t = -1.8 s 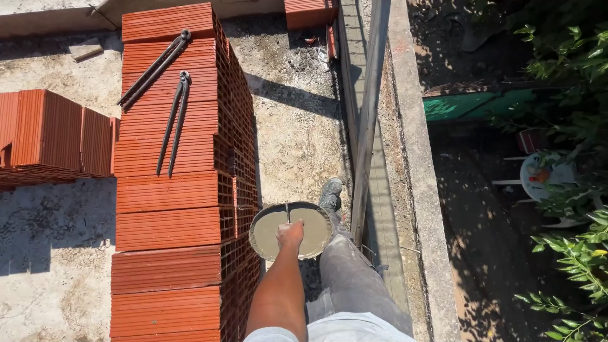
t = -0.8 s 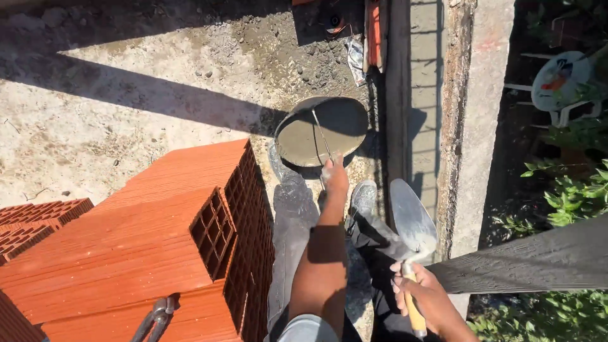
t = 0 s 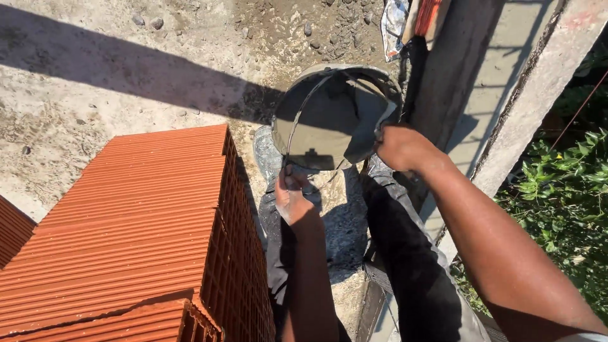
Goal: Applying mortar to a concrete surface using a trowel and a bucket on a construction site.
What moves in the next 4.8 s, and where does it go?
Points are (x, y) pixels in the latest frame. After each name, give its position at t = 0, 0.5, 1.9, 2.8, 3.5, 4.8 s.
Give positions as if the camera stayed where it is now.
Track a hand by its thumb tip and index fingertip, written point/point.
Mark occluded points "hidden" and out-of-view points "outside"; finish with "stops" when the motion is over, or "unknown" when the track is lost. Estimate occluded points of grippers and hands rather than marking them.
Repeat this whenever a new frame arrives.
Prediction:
mortar bucket with wire handle: (335, 117) (335, 113) (344, 122) (338, 127) (346, 124) (348, 120)
steel trowel with wooden handle: (372, 128) (361, 127) (560, 4) (337, 131) (452, 100) (337, 155)
left hand: (288, 180)/(288, 168) (287, 182)/(291, 173) (290, 175)/(281, 167) (284, 179)/(282, 170) (276, 181)/(279, 172) (278, 189)/(275, 173)
right hand: (372, 152)/(383, 158) (360, 162)/(363, 166) (526, 34)/(532, 42) (347, 137)/(349, 137) (447, 154)/(447, 157) (359, 181)/(364, 178)

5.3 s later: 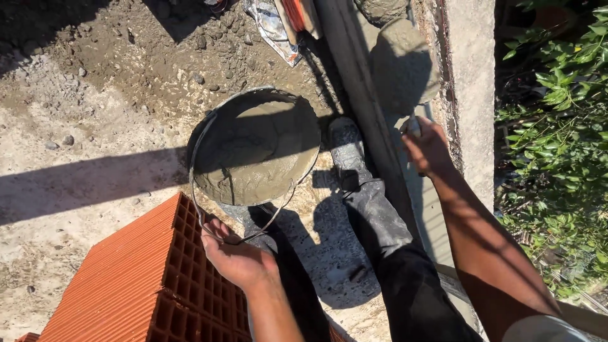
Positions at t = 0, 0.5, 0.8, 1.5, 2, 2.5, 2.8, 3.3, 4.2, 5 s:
mortar bucket with wire handle: (255, 146) (249, 148) (241, 151) (252, 144) (260, 150) (266, 190) (305, 216) (314, 219) (324, 219) (322, 221)
steel trowel with wooden handle: (407, 87) (381, 123) (276, 123) (288, 161) (436, 119) (419, 140) (365, 194) (329, 194) (324, 218) (431, 162)
left hand: (205, 239)/(209, 226) (213, 237)/(210, 225) (217, 238)/(212, 224) (203, 251)/(195, 236) (236, 234)/(226, 226) (301, 237)/(300, 252) (343, 258)/(345, 267) (289, 263)/(305, 263) (286, 295)/(272, 280) (283, 293)/(273, 273)
right hand: (403, 135)/(402, 134) (371, 156)/(376, 148) (296, 153)/(300, 150) (326, 187)/(317, 176) (422, 159)/(427, 157) (391, 182)/(401, 175) (370, 235)/(372, 239) (337, 214)/(342, 216) (342, 231)/(337, 222) (420, 199)/(422, 199)

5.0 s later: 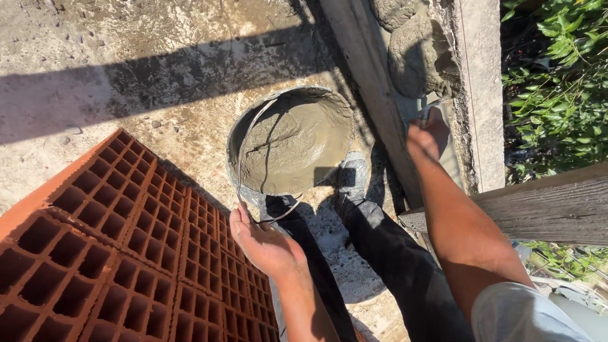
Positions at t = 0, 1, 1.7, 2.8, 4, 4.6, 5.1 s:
mortar bucket with wire handle: (290, 142) (287, 137) (291, 143) (335, 220) (348, 221) (337, 218) (339, 228)
steel trowel with wooden handle: (427, 81) (309, 152) (441, 127) (350, 181) (352, 225) (495, 270) (444, 156)
left hand: (240, 230)/(231, 212) (243, 224)/(233, 206) (237, 229)/(227, 211) (330, 262)/(338, 279) (324, 275)/(329, 281) (302, 279)/(314, 272) (321, 277)/(318, 267)
right hand: (416, 129)/(419, 130) (323, 165)/(324, 163) (421, 162)/(426, 166) (349, 214)/(350, 203) (372, 239)/(371, 232) (534, 305)/(535, 299) (455, 186)/(454, 178)

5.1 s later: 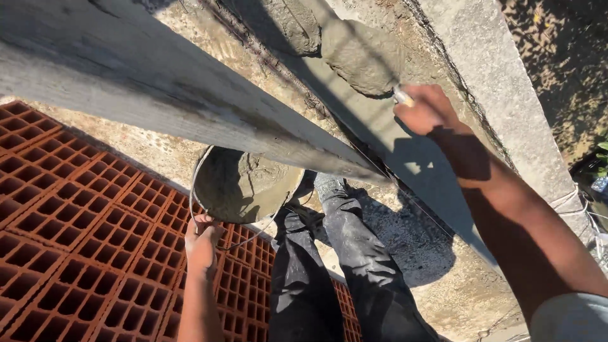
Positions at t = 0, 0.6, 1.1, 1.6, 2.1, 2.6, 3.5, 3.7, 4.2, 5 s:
mortar bucket with wire handle: (246, 181) (262, 169) (240, 196) (235, 199) (269, 183) (273, 181) (274, 184) (271, 183) (283, 190) (312, 240)
steel trowel with wooden handle: (375, 71) (379, 83) (345, 212) (297, 174) (320, 170) (285, 192) (457, 199) (431, 141) (398, 119) (354, 201)
left hand: (217, 233)/(212, 222) (237, 227)/(239, 227) (254, 249)/(252, 245) (226, 239)/(227, 248) (222, 225)/(222, 198) (226, 221)/(232, 221) (222, 219)/(219, 218) (220, 218)/(223, 217) (238, 224)/(240, 233) (275, 297)/(276, 307)
right hand: (396, 112)/(400, 101) (369, 137)/(377, 121) (375, 251)/(383, 236) (321, 200)/(324, 195) (323, 196)/(329, 192) (301, 208)/(303, 200) (475, 262)/(487, 260) (446, 189)/(457, 178) (391, 157)/(395, 147) (357, 231)/(360, 229)

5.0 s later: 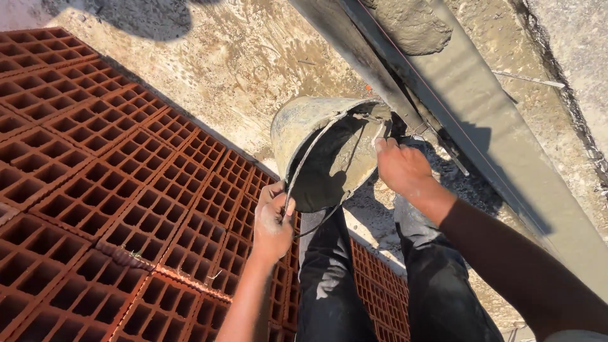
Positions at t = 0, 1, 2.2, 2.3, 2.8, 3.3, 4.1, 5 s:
mortar bucket with wire handle: (329, 152) (459, 253) (357, 211) (365, 209) (400, 264) (441, 282) (451, 249) (396, 208)
steel trowel with wooden handle: (380, 128) (461, 239) (464, 68) (472, 65) (459, 199) (445, 211) (562, 218) (574, 117)
left hand: (287, 209)/(287, 215) (399, 326)/(409, 339) (338, 296)/(336, 301) (343, 295)/(343, 298) (379, 330)/(386, 318) (422, 341)/outside (421, 321)/(426, 311) (374, 253)/(380, 266)
right hand: (382, 161)/(385, 161) (509, 271)/(501, 246) (455, 106)/(464, 102) (458, 107)/(467, 102) (499, 232)/(497, 230) (464, 234)/(467, 219) (604, 272)/outside (541, 172)/(546, 166)

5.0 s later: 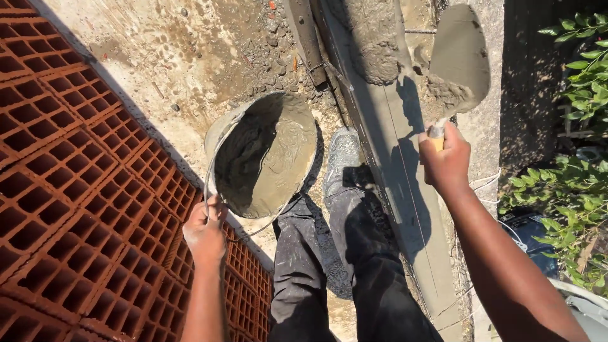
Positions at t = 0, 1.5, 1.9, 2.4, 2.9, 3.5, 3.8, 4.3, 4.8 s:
mortar bucket with wire handle: (261, 155) (247, 146) (245, 149) (246, 148) (257, 147) (262, 148) (260, 148) (258, 143) (266, 133)
steel trowel with wooden handle: (454, 81) (277, 137) (280, 127) (273, 152) (277, 163) (400, 122) (389, 160) (289, 150) (289, 156)
left hand: (218, 209)/(221, 226) (203, 135)/(203, 153) (220, 139)/(218, 155) (221, 135)/(214, 154) (207, 141)/(211, 150) (210, 139)/(211, 148) (221, 132)/(218, 146) (239, 130)/(235, 144) (224, 154)/(210, 155)
right hand: (416, 140)/(421, 137) (280, 163)/(285, 151) (284, 155)/(286, 151) (287, 171)/(294, 161) (300, 190)/(300, 181) (376, 153)/(382, 154) (362, 183)/(366, 186) (302, 168)/(307, 166) (305, 194)/(314, 176)

